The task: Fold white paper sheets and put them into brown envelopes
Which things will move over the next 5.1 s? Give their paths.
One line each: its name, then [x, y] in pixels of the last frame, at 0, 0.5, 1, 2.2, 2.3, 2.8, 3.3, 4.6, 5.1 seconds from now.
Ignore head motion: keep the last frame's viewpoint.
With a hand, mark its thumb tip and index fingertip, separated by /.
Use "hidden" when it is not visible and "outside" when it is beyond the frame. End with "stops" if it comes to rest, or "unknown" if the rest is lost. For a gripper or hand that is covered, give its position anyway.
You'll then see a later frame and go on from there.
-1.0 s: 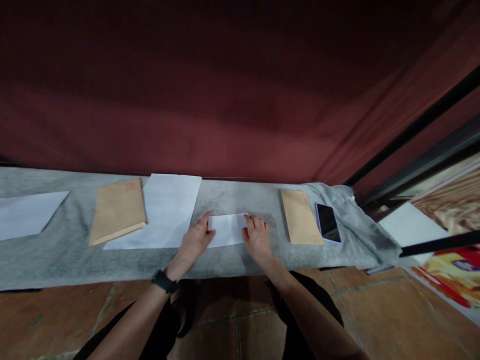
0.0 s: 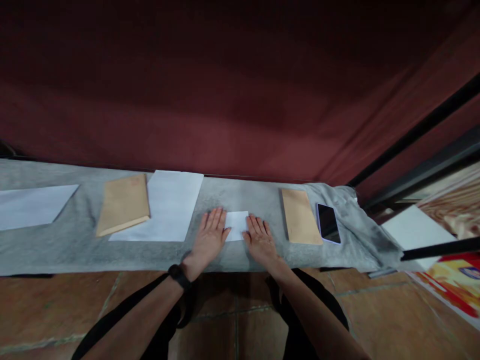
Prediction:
folded white paper sheet: [234, 225] [227, 224] [226, 224] [239, 214] [239, 222] [240, 222] [236, 221] stops
left hand: [231, 231]/[229, 213] [238, 240]/[245, 229] [237, 243]/[246, 236] [224, 218]/[221, 214] [228, 219]/[224, 207] [240, 225]/[234, 211] [233, 228]/[231, 212] [135, 224]/[135, 221] [128, 224]/[136, 221]
right hand: [245, 234]/[247, 218] [249, 235]/[243, 222] [250, 236]/[241, 225] [250, 219]/[249, 219] [249, 221]/[247, 221] [252, 222]/[254, 211] [237, 229]/[236, 216] [244, 230]/[248, 215] [244, 229]/[248, 216]

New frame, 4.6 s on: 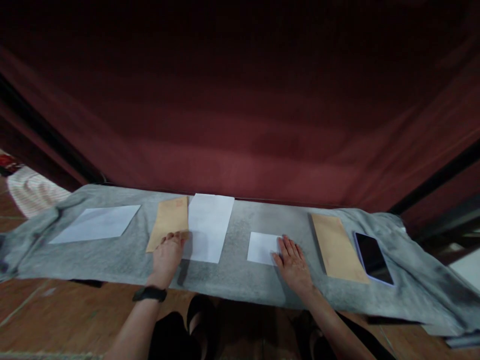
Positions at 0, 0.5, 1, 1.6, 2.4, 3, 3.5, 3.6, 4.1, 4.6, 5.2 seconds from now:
folded white paper sheet: [266, 249] [266, 249] [266, 249] [266, 249] [266, 249] [266, 249] [266, 249] [266, 249] [266, 249] [267, 250] [294, 228]
brown envelope: [169, 222] [170, 221] [195, 229] [235, 240] [252, 247] [255, 243] [266, 245] [265, 244] [263, 242] [234, 237] [234, 237]
right hand: [275, 256]/[278, 240] [275, 255]/[278, 241] [276, 254]/[277, 240] [260, 260]/[255, 245] [275, 252]/[271, 250] [283, 249]/[282, 246] [284, 247]/[281, 245] [285, 247]/[284, 246] [290, 239]/[286, 241] [277, 252]/[285, 246] [308, 234]/[313, 237]

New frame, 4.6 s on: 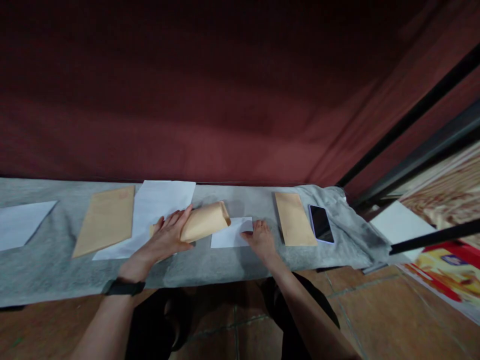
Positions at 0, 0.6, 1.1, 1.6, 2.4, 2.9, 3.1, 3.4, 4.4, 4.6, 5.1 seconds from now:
folded white paper sheet: [232, 233] [258, 209] [249, 215] [246, 221] [251, 221] [254, 217] hidden hidden hidden hidden hidden
brown envelope: [193, 226] [192, 226] [197, 226] [204, 228] [217, 228] [222, 227] [223, 228] [222, 228] [229, 213] [230, 209] [231, 221]
left hand: [189, 242]/[190, 208] [189, 244]/[192, 210] [194, 245]/[197, 210] [200, 246]/[204, 211] [211, 246]/[216, 211] [217, 248]/[222, 213] [218, 249]/[225, 214] [217, 247]/[223, 213] [222, 220]/[212, 211] [235, 232]/[230, 226] [225, 241]/[222, 233]
right hand: [241, 234]/[249, 227] [269, 213]/[274, 215] [264, 216]/[260, 214] [256, 224]/[251, 222] [250, 221]/[249, 229] [249, 218]/[247, 224] [246, 220]/[244, 226] [247, 223]/[244, 227] unknown

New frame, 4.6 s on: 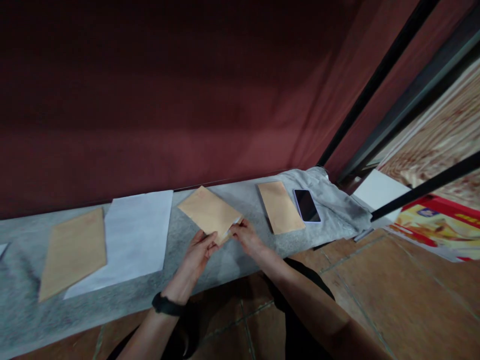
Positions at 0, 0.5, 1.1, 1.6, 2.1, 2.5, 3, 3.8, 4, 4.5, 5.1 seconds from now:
brown envelope: [211, 212] [215, 224] [215, 224] [215, 226] [217, 225] [216, 226] stops
left hand: [219, 234]/[214, 229] [212, 245]/[209, 237] [221, 228]/[220, 214] [224, 211]/[225, 199] [227, 233]/[227, 218] [232, 256]/[231, 236] [235, 270]/[236, 249] [233, 272]/[236, 251] stops
right hand: [229, 229]/[227, 221] [230, 228]/[224, 221] [220, 242]/[219, 227] [222, 238]/[217, 229] [234, 230]/[225, 233] [227, 234]/[221, 229] [218, 235]/[213, 224] [209, 232]/[206, 221] [211, 241]/[206, 231] [216, 224]/[213, 212] [220, 226]/[217, 213]

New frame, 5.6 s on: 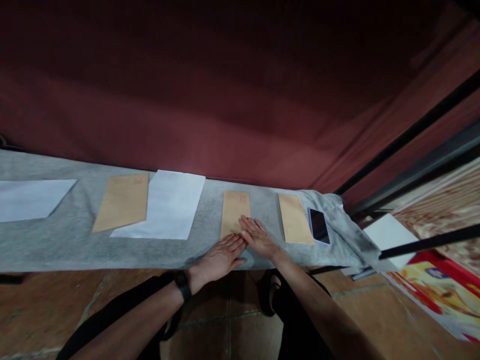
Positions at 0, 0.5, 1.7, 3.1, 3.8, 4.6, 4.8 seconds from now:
left hand: [244, 262]/[247, 244] [245, 266]/[249, 244] [242, 217]/[240, 205] [241, 213]/[241, 201] [240, 212]/[240, 200] [237, 226]/[240, 214] [237, 232]/[240, 219]
right hand: [242, 233]/[239, 221] [242, 227]/[240, 215] [241, 222]/[241, 208] [240, 237]/[239, 221] [240, 238]/[238, 222] [245, 243]/[239, 231] [244, 247]/[239, 232]

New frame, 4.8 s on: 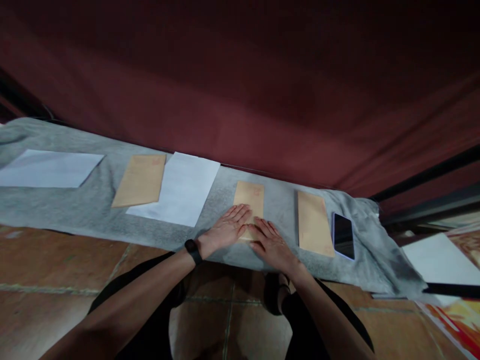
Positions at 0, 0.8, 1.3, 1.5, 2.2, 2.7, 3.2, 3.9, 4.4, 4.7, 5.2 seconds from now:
brown envelope: [247, 210] [246, 210] [246, 210] [246, 209] [247, 209] [247, 210] [248, 208] [254, 201] [248, 210] stops
left hand: [246, 227]/[252, 213] [242, 232]/[250, 220] [241, 241]/[250, 235] [238, 243]/[247, 240] [233, 249]/[246, 237] [233, 241]/[237, 228] [238, 227]/[233, 205] [254, 226]/[252, 221] [245, 234]/[239, 224] [234, 230]/[231, 223] [249, 253]/[259, 235]
right hand: [252, 244]/[249, 227] [247, 243]/[243, 229] [243, 249]/[248, 228] [247, 248]/[250, 228] [242, 257]/[244, 234] [239, 254]/[252, 231] [239, 241]/[248, 224] [258, 219]/[244, 219] [258, 216]/[253, 208] [251, 212]/[254, 199] [251, 209]/[254, 196]

